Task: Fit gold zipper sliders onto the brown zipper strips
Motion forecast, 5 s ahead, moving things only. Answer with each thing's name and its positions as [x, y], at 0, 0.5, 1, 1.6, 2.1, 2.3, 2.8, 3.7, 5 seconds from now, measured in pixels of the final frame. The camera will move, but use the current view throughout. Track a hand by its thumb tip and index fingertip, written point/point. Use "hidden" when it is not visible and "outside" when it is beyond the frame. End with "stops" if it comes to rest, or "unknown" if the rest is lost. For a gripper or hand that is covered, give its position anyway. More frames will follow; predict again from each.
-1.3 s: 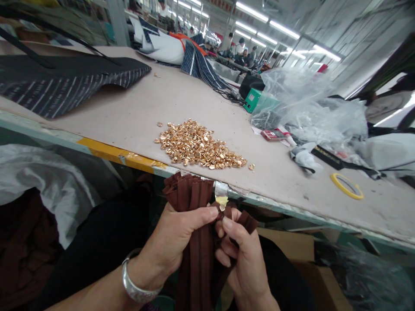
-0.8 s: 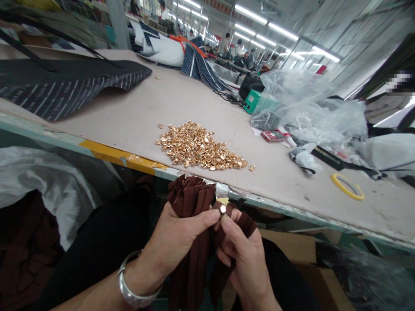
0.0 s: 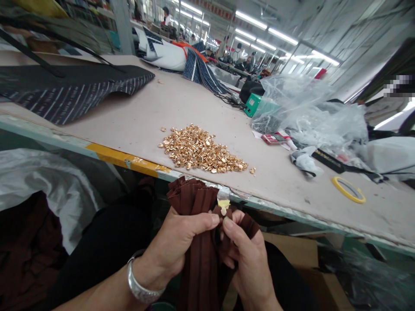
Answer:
large bundle of brown zipper strips: [197, 233] [197, 234] [196, 235] [199, 234] [199, 234] [198, 234] [194, 237] [188, 237] [202, 239]
small bunch of brown zipper strips: [244, 230] [245, 232] [245, 231] [246, 228] [249, 222] [242, 217] [226, 197] [267, 173] [246, 242]
left hand: [223, 218]/[219, 211] [223, 221]/[218, 214] [221, 222]/[219, 215] [225, 217]/[220, 209] [223, 211]/[216, 203] [221, 211]/[213, 205] [218, 219]/[216, 202] [212, 238]/[206, 239] [222, 221]/[222, 218]
right hand: [227, 218]/[232, 232] [228, 220]/[231, 235] [228, 219]/[232, 233] [226, 215]/[232, 230] [231, 206]/[234, 222] [226, 203]/[229, 216] [231, 171]/[234, 182] [250, 169]/[254, 173] [229, 226]/[217, 216]

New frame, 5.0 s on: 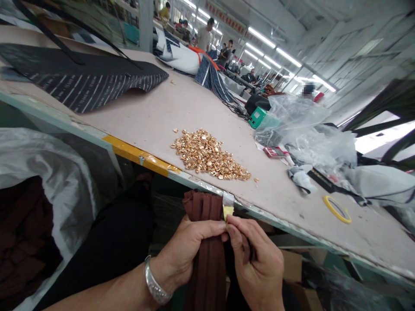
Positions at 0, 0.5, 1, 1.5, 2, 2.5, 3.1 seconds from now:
large bundle of brown zipper strips: [207, 242] [206, 248] [206, 252] [201, 248] [205, 248] [205, 237] [208, 234]
small bunch of brown zipper strips: [250, 249] [267, 252] [254, 252] [252, 250] [250, 252] [256, 234] [253, 229]
gold zipper slider: [226, 222] [232, 217] stops
left hand: [228, 226]/[227, 223] [234, 253]/[230, 236] [236, 264]/[233, 235] [225, 231]/[217, 225] [227, 232]/[222, 226] [230, 223]/[227, 218] [233, 224]/[232, 224]
right hand: [233, 232]/[224, 221] [233, 235]/[233, 231] [221, 242]/[227, 250] [228, 239]/[225, 243] [224, 240]/[226, 244] [235, 228]/[238, 239] [234, 225]/[236, 233]

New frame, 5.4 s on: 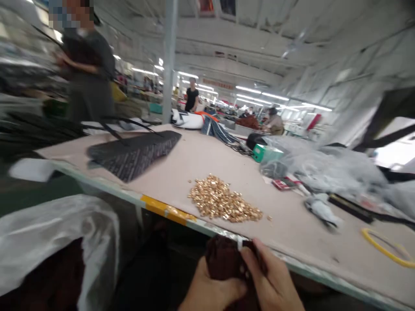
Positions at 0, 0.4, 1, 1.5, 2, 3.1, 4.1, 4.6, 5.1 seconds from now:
large bundle of brown zipper strips: [225, 266] [226, 285] [219, 289] [220, 302] [225, 308] [228, 308] [235, 302] [235, 302] outside
small bunch of brown zipper strips: [257, 257] [312, 235] [308, 246] [281, 275] [274, 264] [280, 289] [283, 290] [284, 289] [294, 309]
left hand: [257, 290]/[247, 270] [253, 291]/[244, 300] [243, 299]/[237, 295] [245, 292]/[236, 294] [251, 294]/[245, 297] [249, 283]/[245, 281] [252, 274]/[251, 274] [256, 278]/[253, 275] [261, 300]/[255, 288]
right hand: [246, 258]/[243, 265] [285, 224]/[288, 232] [282, 242]/[288, 249] [256, 268]/[256, 254] [252, 259]/[251, 245] [254, 270]/[252, 266] [257, 275]/[251, 265] [256, 274]/[251, 263] [256, 290]/[255, 277]

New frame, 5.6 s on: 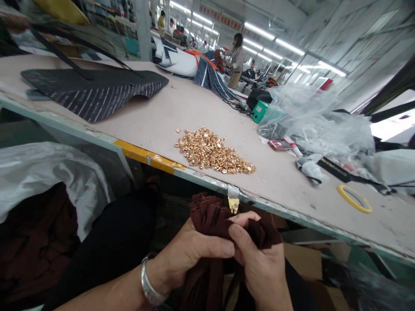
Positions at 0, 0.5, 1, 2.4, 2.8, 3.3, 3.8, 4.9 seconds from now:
large bundle of brown zipper strips: [209, 242] [205, 240] [211, 240] [214, 221] [216, 220] [214, 221] [211, 222] [209, 228]
small bunch of brown zipper strips: [263, 235] [259, 237] [265, 242] [259, 219] stops
left hand: [239, 248]/[241, 224] [229, 223]/[223, 217] [233, 224]/[228, 218] [237, 211]/[238, 207] [236, 212]/[236, 211] [236, 213]/[236, 207] [233, 211]/[230, 202] [231, 215]/[229, 204]
right hand: [233, 225]/[233, 228] [231, 227]/[230, 227] [233, 229]/[235, 226] [237, 212]/[240, 224] [238, 212]/[242, 224] [239, 208]/[244, 216] [236, 208]/[233, 202] [234, 209]/[231, 202]

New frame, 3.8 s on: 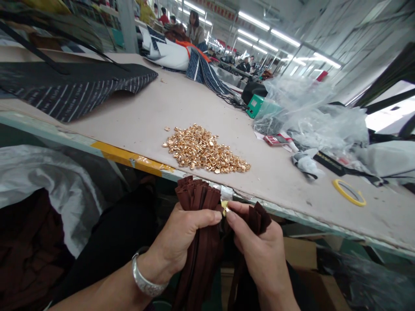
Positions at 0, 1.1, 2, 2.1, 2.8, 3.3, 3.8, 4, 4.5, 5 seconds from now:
large bundle of brown zipper strips: [202, 230] [199, 237] [195, 239] [195, 239] [197, 238] [200, 230] [205, 227] stops
small bunch of brown zipper strips: [258, 221] [255, 221] [260, 240] [255, 238] [250, 222] [253, 225] [254, 219] stops
left hand: [225, 216]/[222, 206] [223, 221]/[220, 209] [218, 225]/[214, 213] [217, 224]/[215, 213] [220, 222]/[219, 211] [224, 219]/[224, 222] [225, 223]/[234, 229] [224, 223]/[231, 227] [225, 226]/[234, 230] [228, 219]/[234, 225]
right hand: [228, 212]/[226, 205] [226, 213]/[224, 205] [227, 227]/[227, 216] [225, 225]/[225, 213] [225, 215]/[228, 202] [231, 215]/[231, 230] [231, 211]/[233, 228] [229, 211]/[234, 227] [231, 214]/[235, 230] [233, 214]/[236, 228]

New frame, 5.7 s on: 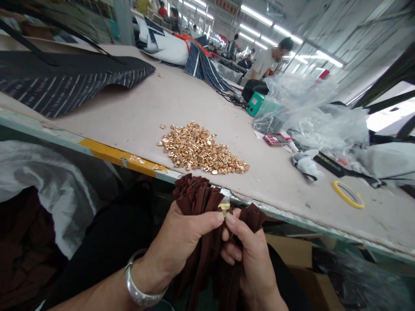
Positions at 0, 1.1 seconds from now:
left hand: [229, 218]/[227, 230] [226, 211]/[221, 222]

